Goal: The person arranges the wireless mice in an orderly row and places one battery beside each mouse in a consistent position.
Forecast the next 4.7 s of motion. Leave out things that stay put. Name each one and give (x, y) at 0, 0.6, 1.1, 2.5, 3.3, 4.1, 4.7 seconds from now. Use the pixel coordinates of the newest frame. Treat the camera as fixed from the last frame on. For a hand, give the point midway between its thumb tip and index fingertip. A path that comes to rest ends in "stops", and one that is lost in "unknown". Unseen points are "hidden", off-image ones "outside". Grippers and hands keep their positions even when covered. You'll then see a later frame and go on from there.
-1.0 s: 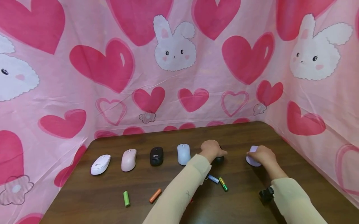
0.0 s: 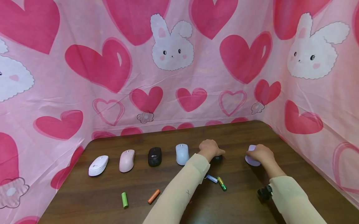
lavender wireless mouse: (252, 156) (252, 155) (248, 150) (238, 149) stops
right hand: (254, 154) (254, 152) (247, 149) (238, 148) stops

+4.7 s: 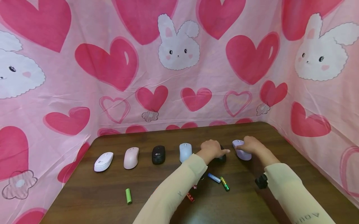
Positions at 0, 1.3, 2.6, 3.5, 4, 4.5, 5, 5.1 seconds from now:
left hand: (224, 153) (210, 152) (171, 164) (136, 183) (129, 193) (128, 200) (127, 205) (127, 205)
right hand: (243, 148) (232, 144) (206, 164) (196, 196) (194, 202) (193, 202) stops

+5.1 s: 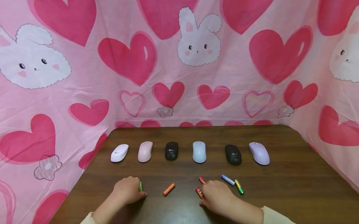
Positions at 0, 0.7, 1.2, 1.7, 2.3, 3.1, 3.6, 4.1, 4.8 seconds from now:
light green battery: (141, 187) (139, 186) (135, 180) (128, 173) (114, 169) (112, 168) stops
red battery with yellow dots: (200, 194) (200, 194) (199, 194) (199, 194) (199, 194) (198, 193) (198, 194) (189, 186) (166, 167)
left hand: (140, 197) (133, 195) (125, 187) (122, 179) (108, 173) (106, 172) stops
right hand: (204, 205) (205, 206) (205, 205) (205, 205) (205, 205) (205, 204) (206, 203) (198, 193) (173, 173)

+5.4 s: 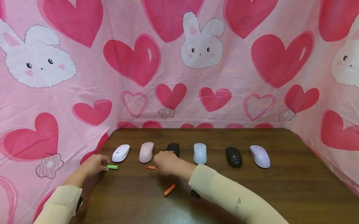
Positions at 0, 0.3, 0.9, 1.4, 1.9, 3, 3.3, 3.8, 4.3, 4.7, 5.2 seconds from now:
red battery with yellow dots: (152, 167) (148, 167) (143, 168) stops
left hand: (106, 170) (106, 170) (106, 170) (107, 170) (106, 170) (106, 171) (105, 171) (106, 169) (121, 164) (131, 167) (147, 174)
right hand: (157, 172) (153, 172) (147, 172) (145, 172) (144, 172) (144, 173) (145, 172) (152, 170) (164, 167) (173, 166) (185, 169)

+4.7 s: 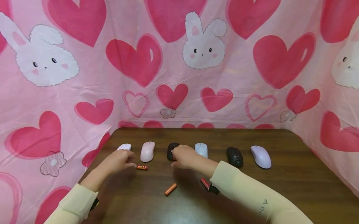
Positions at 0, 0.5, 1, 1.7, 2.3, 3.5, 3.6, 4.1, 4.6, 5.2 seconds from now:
orange battery: (171, 189) (171, 189) (171, 189) (171, 189) (171, 188) (174, 186) (174, 186) (173, 180) (171, 168) (173, 164)
left hand: (132, 166) (149, 173) (158, 181) (165, 194) (164, 196) (166, 193) (166, 193) (165, 185) (165, 173) (167, 169)
right hand: (174, 166) (187, 169) (197, 174) (207, 181) (215, 185) (210, 193) stops

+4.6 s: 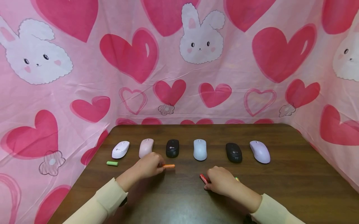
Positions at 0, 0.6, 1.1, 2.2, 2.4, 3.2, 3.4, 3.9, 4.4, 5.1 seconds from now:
red battery with silver tip: (204, 180) (204, 180) (204, 180) (203, 180) (204, 179) (204, 166) stops
right hand: (208, 190) (209, 189) (209, 189) (209, 188) (210, 186) (209, 170) stops

